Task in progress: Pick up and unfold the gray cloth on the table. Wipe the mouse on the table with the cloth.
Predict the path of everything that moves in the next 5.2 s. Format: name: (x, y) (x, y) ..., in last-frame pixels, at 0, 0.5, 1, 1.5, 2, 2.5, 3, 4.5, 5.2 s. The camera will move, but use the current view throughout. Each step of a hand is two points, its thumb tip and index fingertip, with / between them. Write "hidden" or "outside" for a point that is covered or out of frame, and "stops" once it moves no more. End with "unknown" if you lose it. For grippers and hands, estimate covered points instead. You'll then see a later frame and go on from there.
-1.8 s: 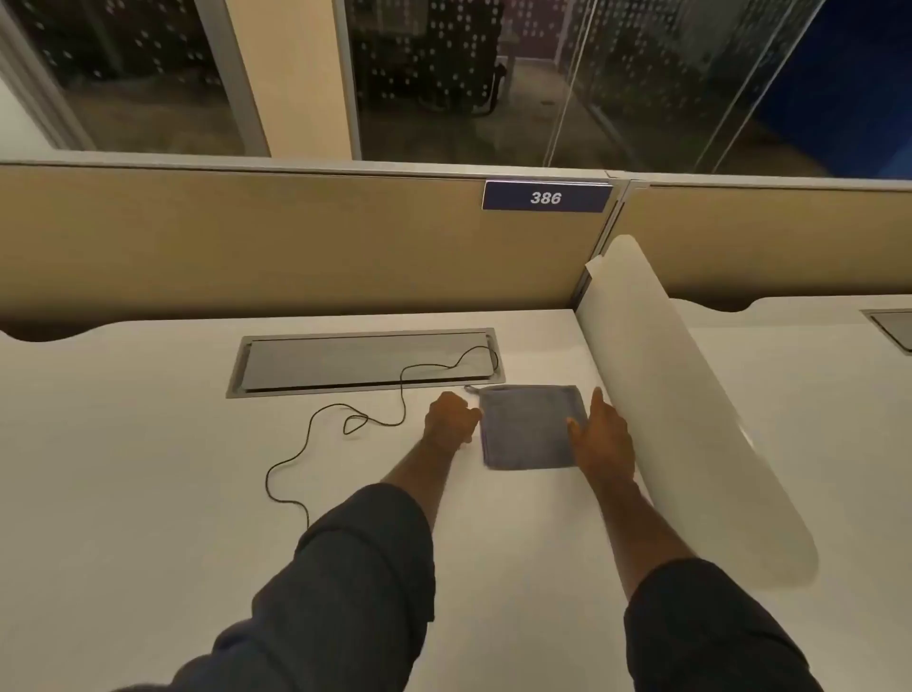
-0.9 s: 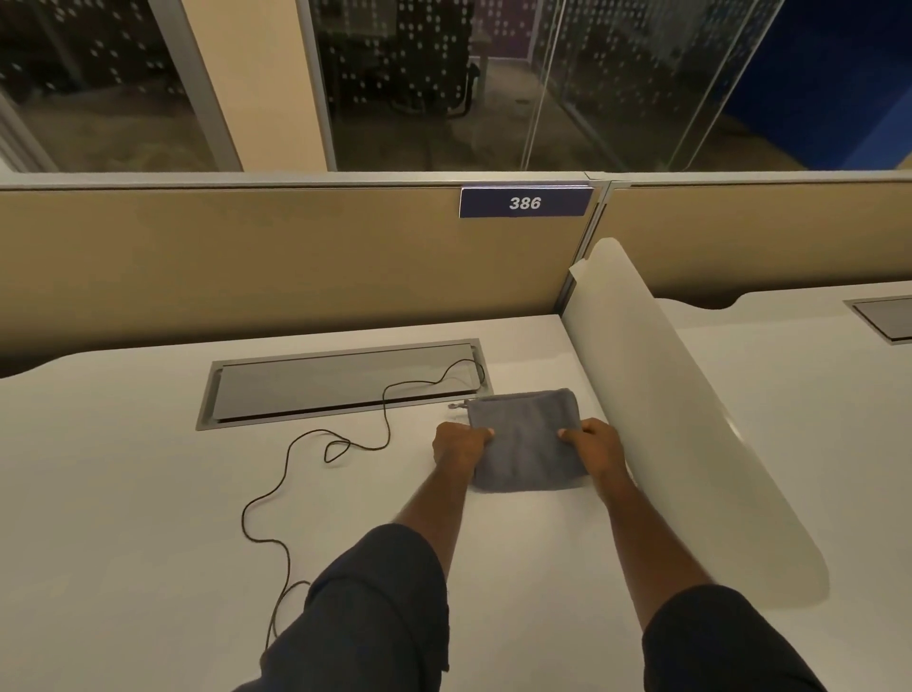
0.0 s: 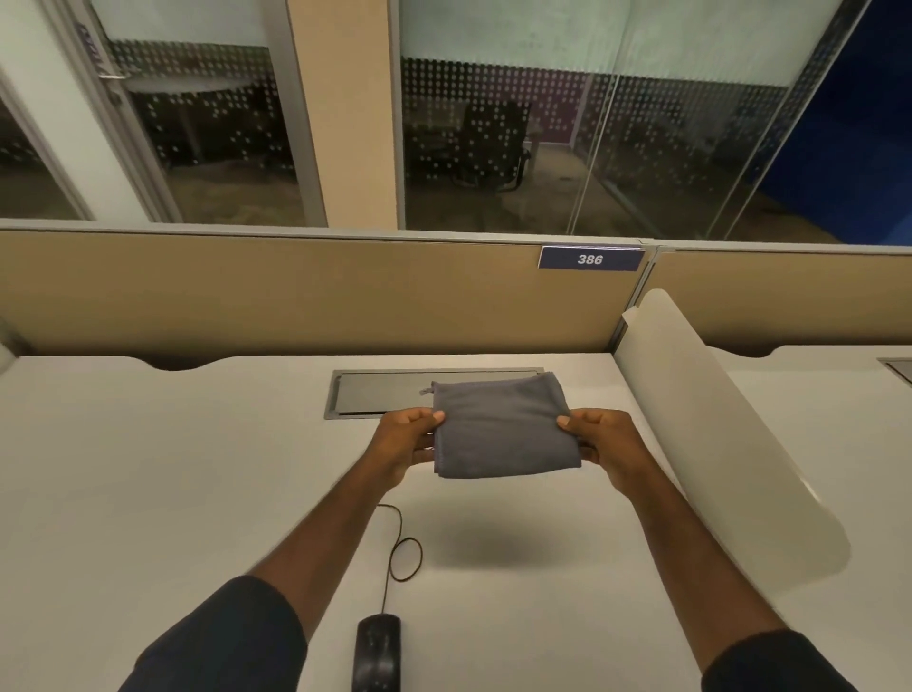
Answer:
gray cloth: (503, 427) (454, 418) (439, 456) (430, 460) (464, 438) (475, 472) (463, 507) (428, 573) (422, 648)
left hand: (440, 413)/(448, 419) (385, 417)/(393, 413) (429, 435)/(427, 394) (408, 417)/(407, 416) (424, 408)/(421, 404) (369, 394)/(375, 421) (428, 457)/(450, 410) (419, 511)/(420, 502) outside/(357, 603)
right hand: (560, 419)/(556, 423) (508, 391)/(505, 386) (449, 394)/(438, 389) (477, 445)/(475, 434) (522, 423)/(516, 410) (599, 407)/(586, 431) (524, 431)/(514, 449) (431, 530)/(436, 489) (437, 668)/(421, 604)

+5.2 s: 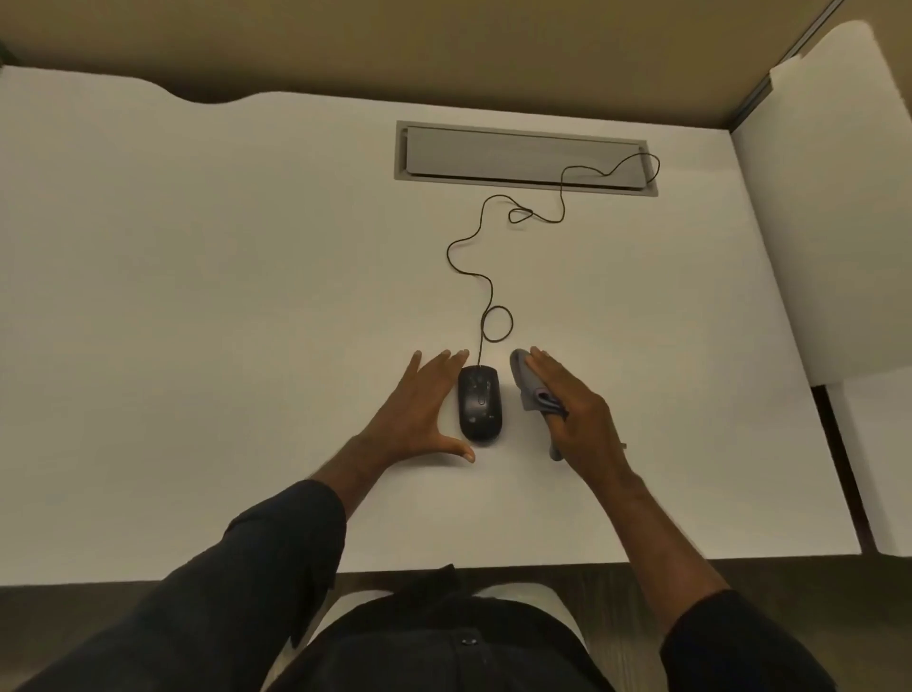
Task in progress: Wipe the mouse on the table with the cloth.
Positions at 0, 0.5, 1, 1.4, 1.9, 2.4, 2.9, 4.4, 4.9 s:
gray cloth: (536, 390) (515, 396) (511, 398) (515, 402) (523, 404) (536, 432) (529, 432) (537, 413) (545, 440)
right hand: (546, 405)/(540, 354) (518, 403)/(517, 366) (513, 410)/(515, 371) (510, 415)/(511, 374) (505, 420)/(505, 377) (515, 451)/(511, 407) (508, 452)/(503, 409) (532, 436)/(496, 405) (544, 464)/(498, 442)

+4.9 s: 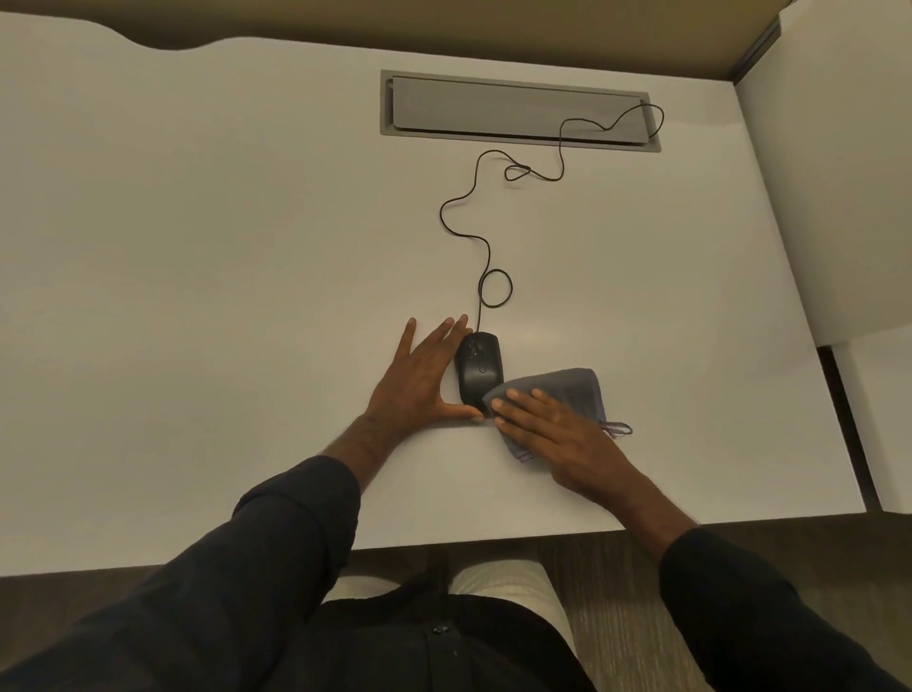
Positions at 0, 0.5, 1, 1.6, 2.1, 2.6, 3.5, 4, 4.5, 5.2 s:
gray cloth: (550, 407) (541, 391) (518, 391) (521, 389) (525, 382) (528, 384) (540, 403) (528, 399) (540, 403) (566, 403)
right hand: (549, 432)/(501, 410) (533, 412)/(493, 386) (472, 438)/(471, 380) (489, 414)/(474, 381) (485, 405)/(477, 368) (503, 405)/(478, 378) (524, 435)/(491, 409) (512, 426)/(480, 403) (524, 436)/(491, 412) (545, 435)/(517, 405)

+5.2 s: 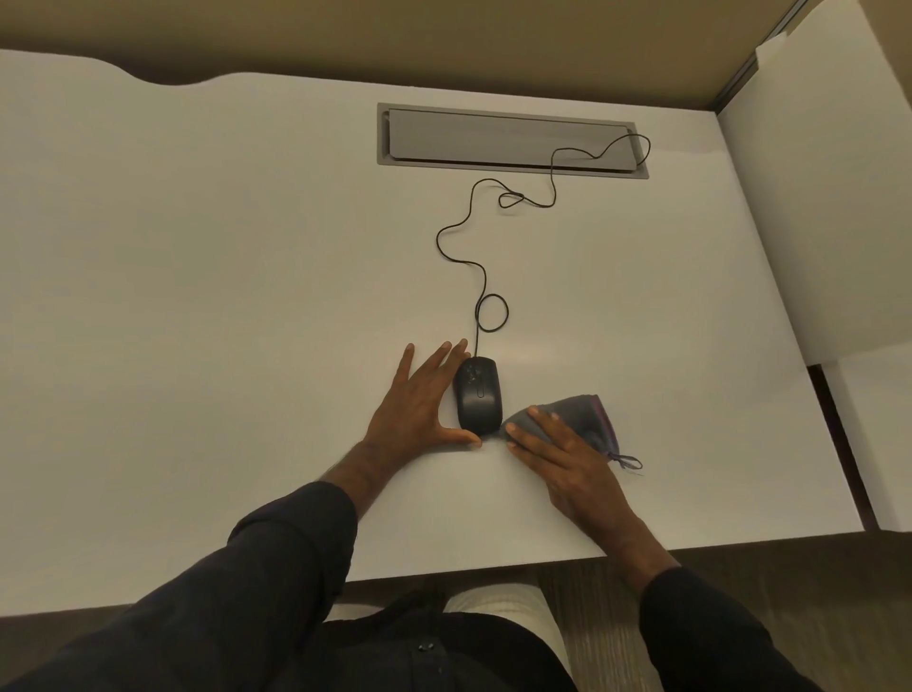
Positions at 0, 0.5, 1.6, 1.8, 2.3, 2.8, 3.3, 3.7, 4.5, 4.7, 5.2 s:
gray cloth: (564, 427) (558, 424) (567, 423) (543, 428) (544, 384) (548, 403) (529, 368) (526, 402) (523, 386) (514, 381) (530, 400)
right hand: (544, 458)/(516, 429) (540, 442)/(516, 412) (545, 446)/(533, 411) (510, 444)/(503, 405) (495, 374)/(485, 344) (496, 404)/(492, 373) (477, 411)/(469, 373) (497, 443)/(491, 390) (479, 375)/(487, 348) (472, 374)/(483, 350) (492, 439)/(488, 388)

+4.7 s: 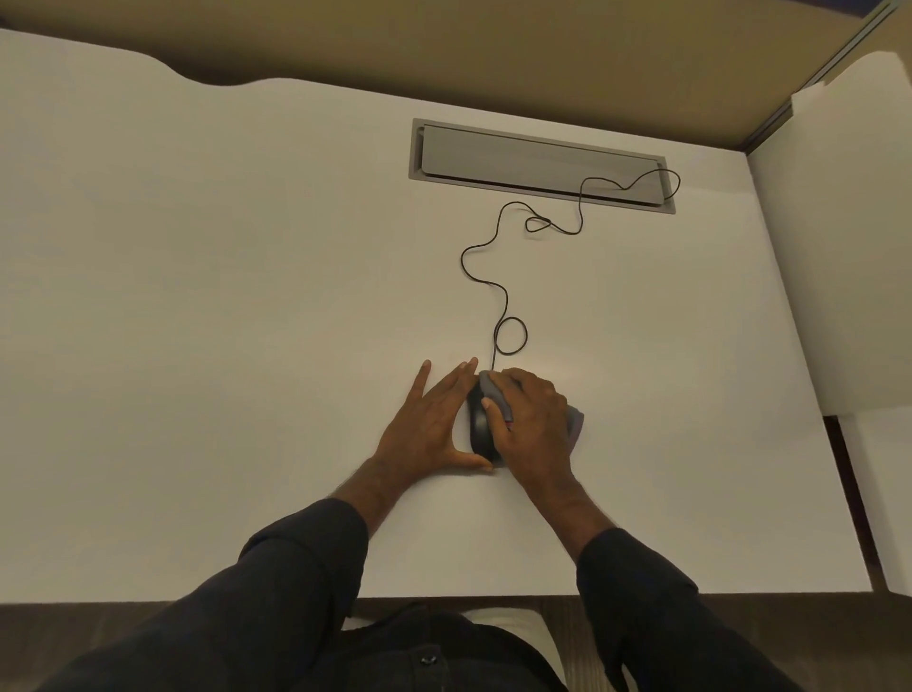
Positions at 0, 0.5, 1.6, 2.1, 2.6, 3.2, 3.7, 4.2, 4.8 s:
gray cloth: (530, 410) (544, 429) (546, 426) (543, 423) (536, 447) (531, 418) (544, 440) (528, 417) (544, 425)
right hand: (489, 399)/(501, 375) (502, 465)/(502, 413) (502, 418)/(501, 392) (497, 424)/(504, 396) (500, 468)/(504, 434) (489, 401)/(505, 378) (504, 423)/(501, 407) (484, 397)/(499, 376) (512, 422)/(509, 392)

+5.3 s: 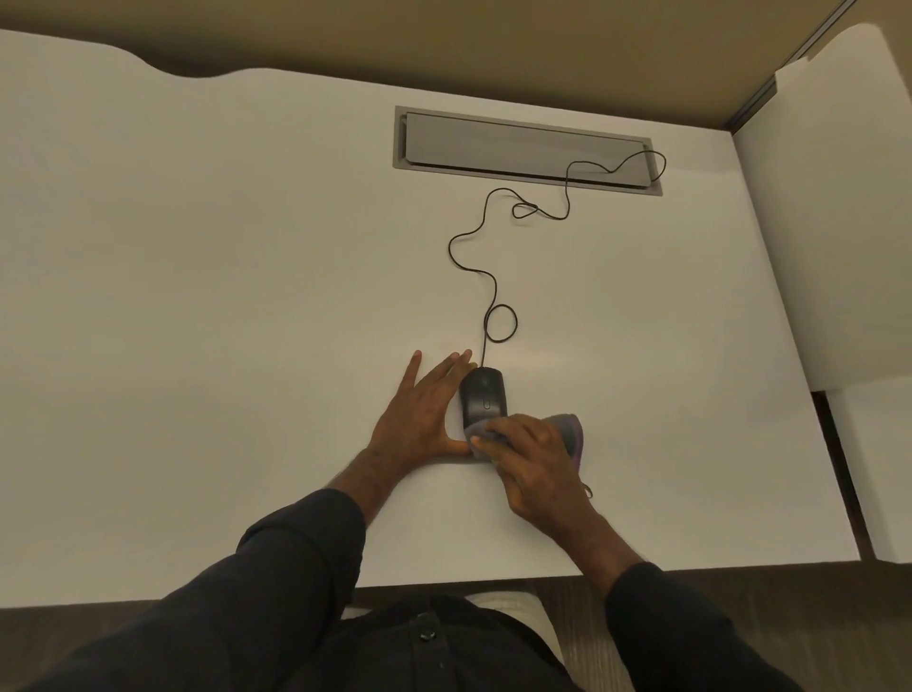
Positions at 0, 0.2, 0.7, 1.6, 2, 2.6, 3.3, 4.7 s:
gray cloth: (532, 437) (542, 444) (525, 413) (524, 409) (541, 426) (533, 429) (538, 439) (529, 364)
right hand: (496, 461)/(483, 431) (508, 461)/(502, 430) (480, 418)/(477, 381) (487, 429)/(483, 387) (530, 451)/(507, 417) (526, 463)/(493, 435) (526, 478)/(493, 450) (493, 383)/(475, 372)

